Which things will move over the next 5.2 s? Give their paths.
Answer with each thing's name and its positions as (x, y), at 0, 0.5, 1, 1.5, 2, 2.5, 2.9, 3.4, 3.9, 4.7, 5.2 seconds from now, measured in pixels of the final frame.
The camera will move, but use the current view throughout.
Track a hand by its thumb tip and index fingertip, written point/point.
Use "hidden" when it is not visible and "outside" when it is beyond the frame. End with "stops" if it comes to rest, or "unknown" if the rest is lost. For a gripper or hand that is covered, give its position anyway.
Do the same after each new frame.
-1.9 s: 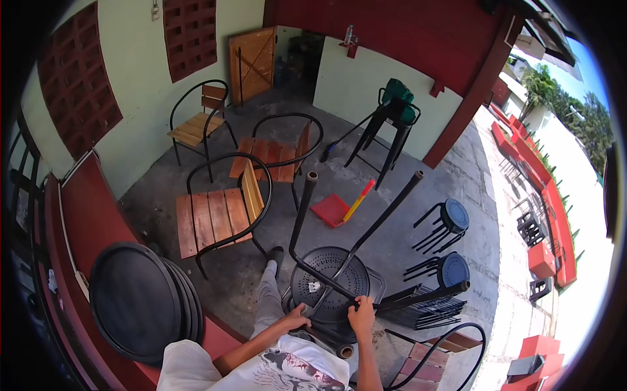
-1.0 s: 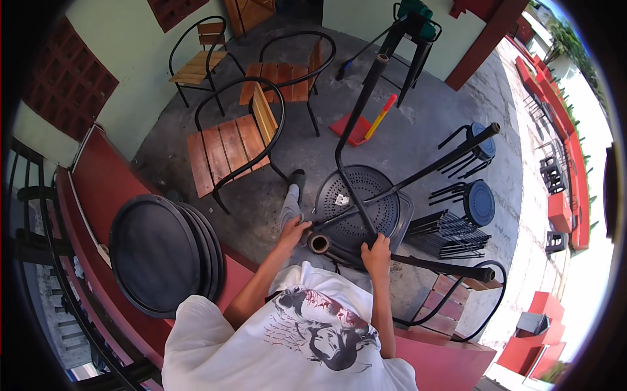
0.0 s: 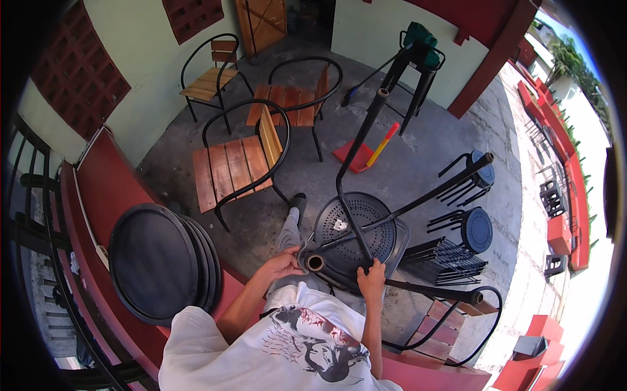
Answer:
small grey cleaning cloth: (301, 256) (306, 256) (310, 255) stops
left hand: (297, 267)/(309, 249) (308, 268)/(315, 249) (318, 257)/(315, 251) (325, 254)/(316, 252) (324, 252)/(318, 251) (326, 252)/(316, 251) stops
right hand: (360, 269)/(374, 260) (359, 270)/(374, 260) (362, 265)/(373, 260) (358, 247)/(366, 243) stops

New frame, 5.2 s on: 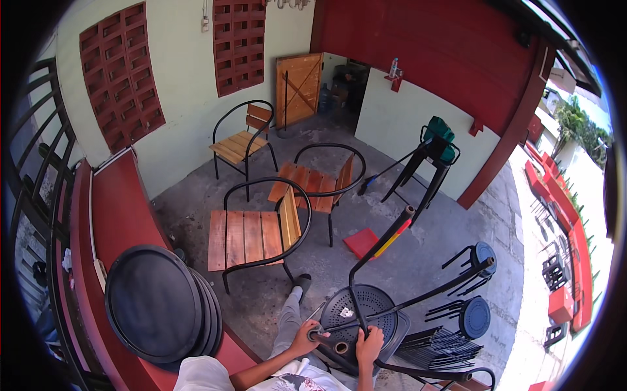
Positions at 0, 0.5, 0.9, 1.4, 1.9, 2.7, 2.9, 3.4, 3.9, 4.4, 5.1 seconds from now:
black metal stool with perforated round seat: (361, 321) (361, 320) (360, 321) (362, 320) (362, 320) (362, 319) (363, 321) (376, 323) (371, 324) (367, 318) (359, 316)
small grey cleaning cloth: (315, 333) (316, 333) (314, 333) (315, 333) (316, 333) (329, 323) (332, 329) (335, 333) (333, 325) (327, 330) (307, 326)
left hand: (329, 336)/(320, 330) (328, 335)/(321, 330) (328, 335)/(320, 331) (328, 335)/(320, 331) (328, 333)/(320, 329) (349, 329)/(339, 328) (345, 348)/(335, 341) (348, 357)/(340, 345) (353, 344)/(346, 330) (319, 362)/(320, 339) (319, 326)/(316, 321)

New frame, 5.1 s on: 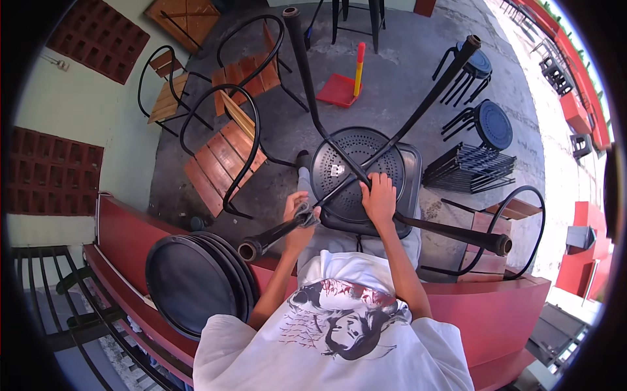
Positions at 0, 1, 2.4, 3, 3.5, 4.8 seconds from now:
black metal stool with perforated round seat: (357, 173) (368, 179) stops
small grey cleaning cloth: (306, 215) (289, 222) (376, 213) (387, 230) (393, 207) (365, 198)
left hand: (318, 207)/(312, 204) (301, 225)/(292, 210) (373, 206)/(367, 202) (384, 232)/(387, 223) (356, 169)/(357, 153) (359, 168)/(358, 153)
right hand: (363, 184)/(372, 178) (379, 192)/(383, 183) (379, 220)/(379, 211) (401, 240)/(374, 214) (391, 207)/(390, 197) (374, 210)/(370, 191)

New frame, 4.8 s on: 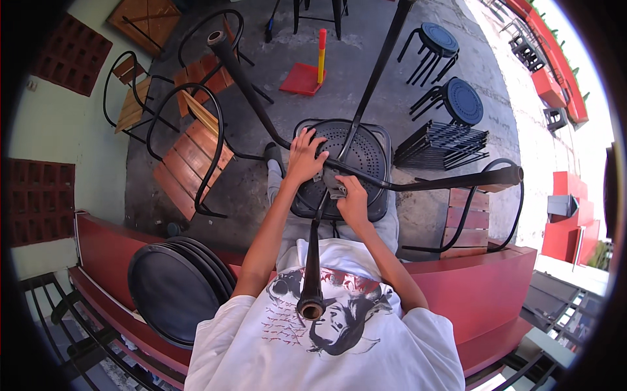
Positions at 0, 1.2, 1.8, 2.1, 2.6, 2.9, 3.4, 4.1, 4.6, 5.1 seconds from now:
black metal stool with perforated round seat: (339, 165) (340, 165) (336, 166) (338, 166) (335, 166) (331, 171) stops
small grey cleaning cloth: (334, 183) (328, 179) (364, 212) (438, 196) (378, 197) (327, 228) (445, 181) (344, 208) (345, 176) (344, 209)
left hand: (326, 153)/(324, 139) (328, 144)/(328, 138) (317, 162)/(318, 148) (310, 240)/(315, 212) (287, 217)/(278, 210) (264, 159)/(258, 154) (327, 242)/(316, 216) (265, 171)/(257, 167) (312, 164)/(309, 157) (313, 156)/(311, 154)
right hand: (345, 194)/(338, 175) (331, 182)/(334, 176) (366, 216)/(355, 203) (437, 192)/(436, 179) (383, 201)/(371, 182) (336, 238)/(326, 210) (452, 185)/(445, 180) (348, 208)/(339, 196) (337, 177)/(337, 176) (342, 213)/(343, 207)

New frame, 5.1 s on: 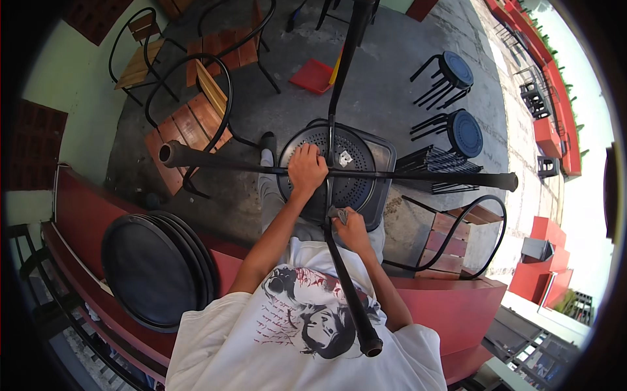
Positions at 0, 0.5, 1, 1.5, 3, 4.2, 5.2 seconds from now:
small grey cleaning cloth: (338, 214) (325, 183) (317, 202) (317, 216) (340, 186) (338, 204) (345, 234)
left hand: (319, 155)/(316, 153) (314, 144)/(314, 143) (314, 144)/(310, 145) (313, 143)/(310, 144) stops
right hand: (336, 217)/(337, 212) (332, 185)/(328, 179) (328, 207)/(329, 203) (325, 227)/(330, 220) (346, 191)/(335, 177) (335, 204)/(334, 201) (343, 236)/(337, 229)

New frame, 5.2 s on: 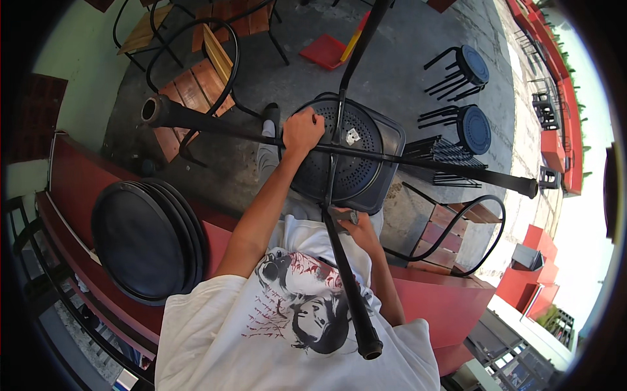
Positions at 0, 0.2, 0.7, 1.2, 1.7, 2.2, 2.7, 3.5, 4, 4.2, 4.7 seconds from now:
small grey cleaning cloth: (344, 216) (347, 205) (336, 186) (324, 194) (335, 207) (341, 164) (346, 183) (346, 189) (358, 190) (344, 195) (354, 167)
right hand: (342, 218)/(337, 209) (343, 209)/(337, 199) (337, 198)/(332, 194) (328, 199)/(333, 192) (342, 210)/(328, 198) (348, 168)/(342, 152) (343, 184)/(341, 173) (344, 197)/(351, 195) (354, 197)/(364, 198) (344, 200)/(347, 192) (352, 168)/(355, 158)

